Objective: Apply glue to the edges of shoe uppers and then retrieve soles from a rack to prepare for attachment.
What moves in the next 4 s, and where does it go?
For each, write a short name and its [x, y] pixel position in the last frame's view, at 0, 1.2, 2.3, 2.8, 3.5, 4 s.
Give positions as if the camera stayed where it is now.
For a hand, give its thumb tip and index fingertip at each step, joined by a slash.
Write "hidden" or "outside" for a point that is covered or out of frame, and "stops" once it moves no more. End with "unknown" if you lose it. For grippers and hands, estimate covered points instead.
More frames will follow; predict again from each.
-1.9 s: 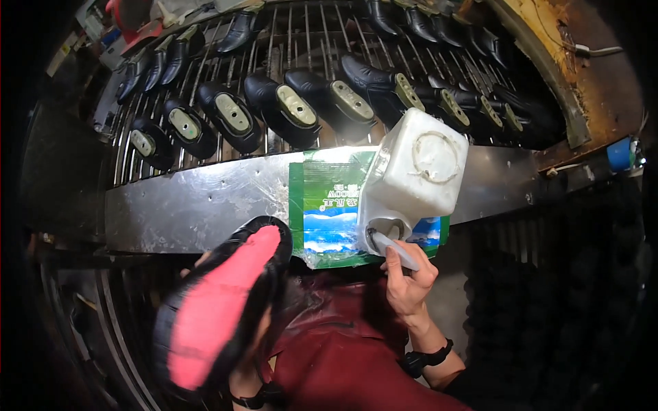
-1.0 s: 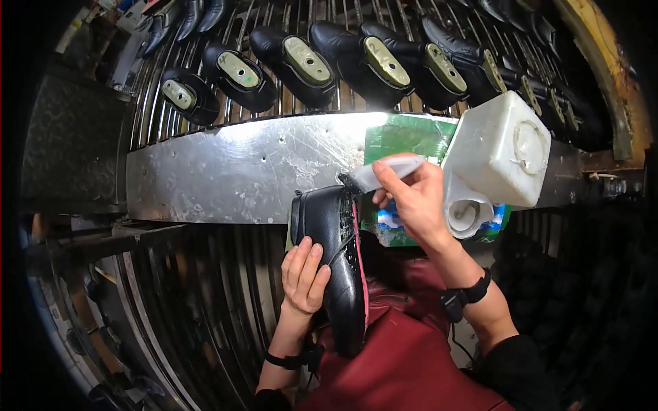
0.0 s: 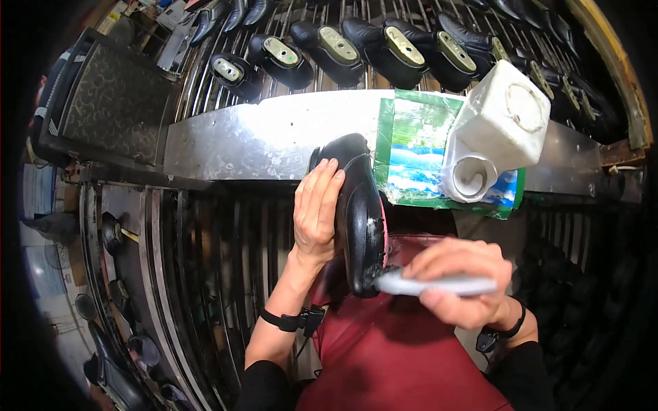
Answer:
grey-handled glue brush: [434, 285] [481, 192] [412, 305] [433, 296] [478, 149] [474, 186]
black shoe upper with pink bottom: [358, 214] [349, 196] [360, 210] [348, 197] [362, 199] [339, 228]
left hand: [352, 204]/[340, 170] [330, 226]/[319, 188] [327, 211]/[344, 191] [307, 188]/[336, 181] [334, 231]/[329, 185] [333, 288]/[302, 261]
right hand: [420, 294]/[422, 277] [477, 188]/[476, 187] [401, 310]/[406, 298] [423, 307]/[422, 290] [491, 143]/[483, 143] [475, 193]/[479, 180]

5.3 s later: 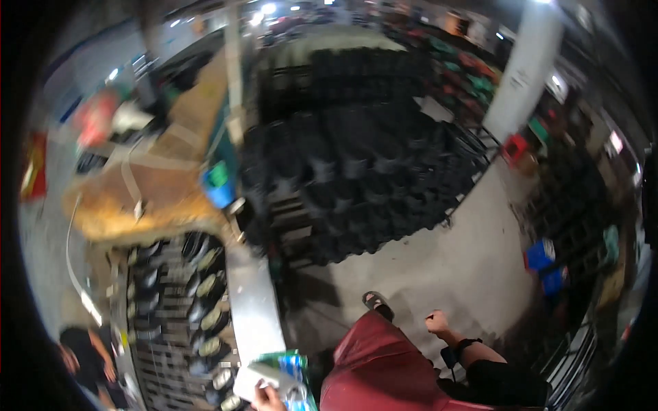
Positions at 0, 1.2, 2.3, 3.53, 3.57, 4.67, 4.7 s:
black rubber sole: hidden [407, 129] [417, 237] [266, 272] [263, 272] [257, 309] [256, 312]
black rubber sole: hidden [419, 129] [421, 223] [337, 247] [340, 248] [267, 261] [268, 265]
left hand: [263, 385]/[260, 380] [418, 156]/[413, 133] [429, 246]/[423, 247] [276, 276]/[259, 283] [274, 275]/[259, 284] [273, 331]/[264, 335] [273, 332]/[263, 336]
right hand: [428, 319]/[427, 321] [434, 162]/[454, 150] [437, 247]/[428, 237] [348, 253]/[351, 243] [351, 252]/[352, 241] [270, 289]/[283, 259] [272, 291]/[285, 262]

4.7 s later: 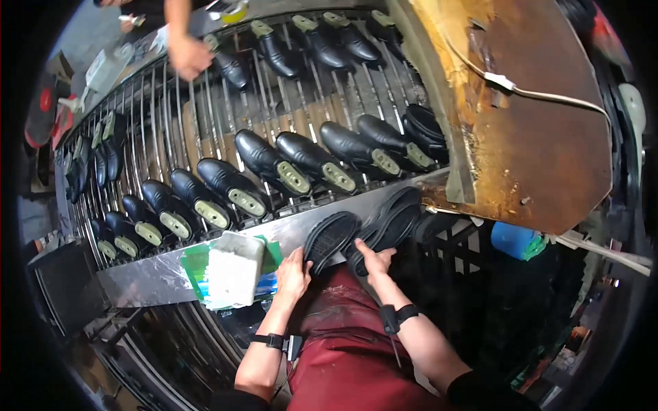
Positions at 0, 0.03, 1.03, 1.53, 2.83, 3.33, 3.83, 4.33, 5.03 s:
black rubber sole: [331, 238] [327, 239] [361, 140] [374, 139] stops
black rubber sole: [391, 226] [386, 227] [397, 132] [406, 131] stops
black rubber sole: hidden hidden [308, 245] [322, 239] [262, 287] [277, 231] [266, 150] [277, 141] [277, 141]
black rubber sole: hidden hidden [383, 219] [378, 224] hidden hidden [311, 147] [332, 153] [332, 153]
black rubber sole: hidden hidden hidden hidden hidden hidden [318, 248] [318, 248] [227, 242]
black rubber sole: hidden hidden hidden hidden [369, 231] [369, 231] [369, 231] [369, 231] [361, 248]
left hand: [306, 264]/[295, 249] [304, 265]/[295, 251] [366, 161]/[354, 166] [311, 273]/[295, 259] [277, 309]/[254, 282] [288, 248]/[260, 241] [256, 154]/[243, 163] [290, 183]/[261, 179] [251, 264]/[230, 255]
right hand: [358, 244]/[394, 247] [355, 246]/[391, 250] [408, 167]/[419, 140] [347, 247]/[376, 250] [278, 187]/[286, 170] [317, 295]/[309, 228] [326, 183]/[342, 146] [347, 188]/[375, 156] [357, 278]/[366, 258]

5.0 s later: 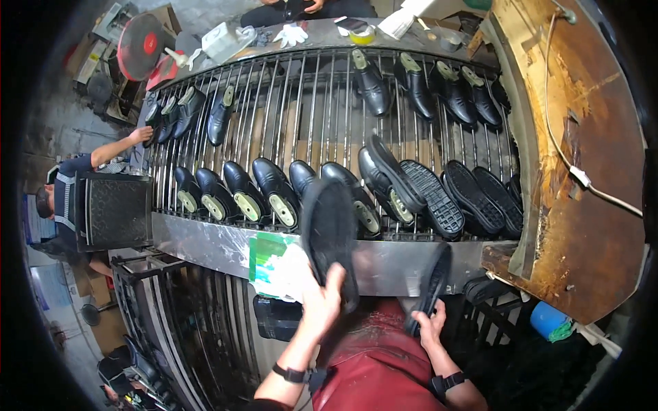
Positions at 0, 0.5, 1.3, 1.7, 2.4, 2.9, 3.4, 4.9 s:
black rubber sole: [396, 173] [396, 173] [399, 179] [403, 193] stops
black rubber sole: [331, 241] [314, 190] [317, 186] [327, 194] stops
black rubber sole: [430, 288] [338, 184] [360, 199] stops
black rubber sole: hidden hidden hidden [535, 338] [546, 329] [466, 363] hidden [311, 241]
black rubber sole: hidden hidden hidden [527, 369] [529, 362] [522, 364] outside [455, 278]
left hand: [344, 267]/[323, 253] [313, 195]/[307, 200] [319, 190]/[314, 200] [346, 246]/[346, 235] [537, 353]/[539, 335] [434, 379]/[450, 355] [459, 273]/[461, 271] [290, 269]/[289, 252]
right hand: [414, 313]/[426, 298] [349, 214]/[375, 187] [414, 205]/[416, 208] [397, 288]/[395, 296] [507, 388]/[498, 381] [486, 396]/[491, 390] outside [419, 334]/[450, 301]

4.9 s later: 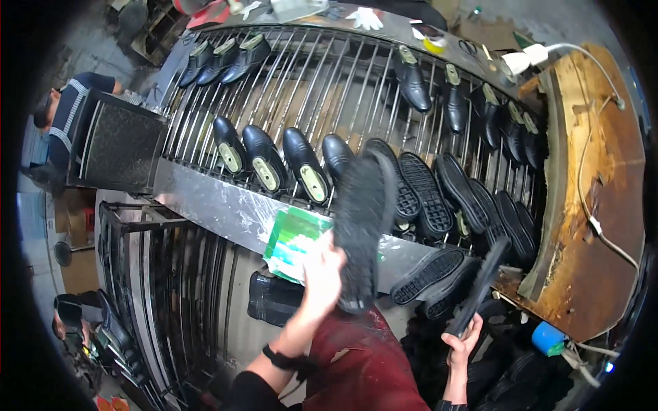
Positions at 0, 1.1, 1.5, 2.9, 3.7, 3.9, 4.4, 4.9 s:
grey-handled glue brush: hidden hidden hidden [305, 271] [305, 271] [305, 271] [315, 279] [318, 295]
black shoe upper with pink bottom: hidden hidden hidden hidden [117, 332] [127, 308] [239, 230] [218, 230]
black rubber sole: [362, 228] [296, 156] [296, 156] hidden hidden hidden hidden hidden
black rubber sole: [479, 288] [332, 164] [332, 164] hidden hidden hidden hidden hidden
black rubber sole: [427, 275] [428, 270] [425, 264] [254, 149] stops
black rubber sole: [452, 291] [455, 286] [449, 282] [290, 135] stops
left hand: [342, 254]/[341, 236] [411, 295]/[399, 264] [411, 282]/[402, 269] [213, 187]/[209, 172] [122, 330]/[118, 339] [141, 326]/[135, 329] [239, 259]/[218, 241] [209, 247]/[212, 231]
right hand: [444, 335]/[473, 308] [440, 293]/[462, 299] [424, 287]/[437, 291] [238, 186]/[250, 160] [279, 295]/[281, 292] [308, 295]/[316, 295] [315, 279]/[317, 278] [315, 293]/[317, 297]

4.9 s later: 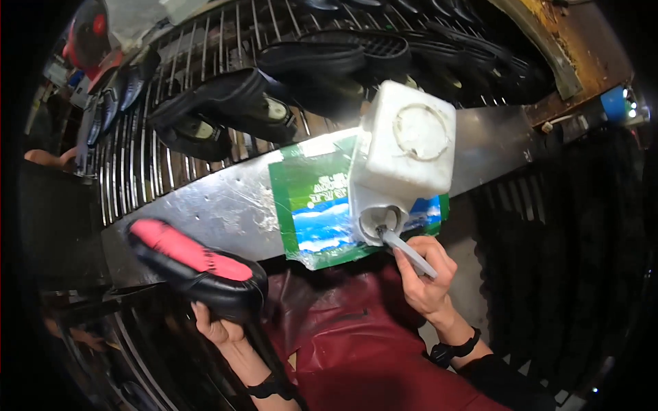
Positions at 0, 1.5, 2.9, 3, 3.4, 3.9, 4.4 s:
grey-handled glue brush: [406, 251] [303, 246] [332, 344] [317, 320] [373, 228] [401, 231] [365, 278]
black shoe upper with pink bottom: [197, 269] [270, 293] [260, 274] [256, 258] [226, 205] [291, 281] [296, 291]
left hand: [198, 302]/[191, 277] [264, 293]/[258, 289] [226, 260]/[221, 230] [238, 256]/[220, 220] [239, 255]/[211, 214] [278, 321]/[267, 280] [271, 324]/[277, 285]
right hand: [400, 250]/[408, 253] [295, 251]/[296, 246] [327, 356]/[306, 347] [317, 333]/[292, 324] [375, 228]/[373, 219] [410, 220]/[400, 226] [363, 279]/[362, 278]

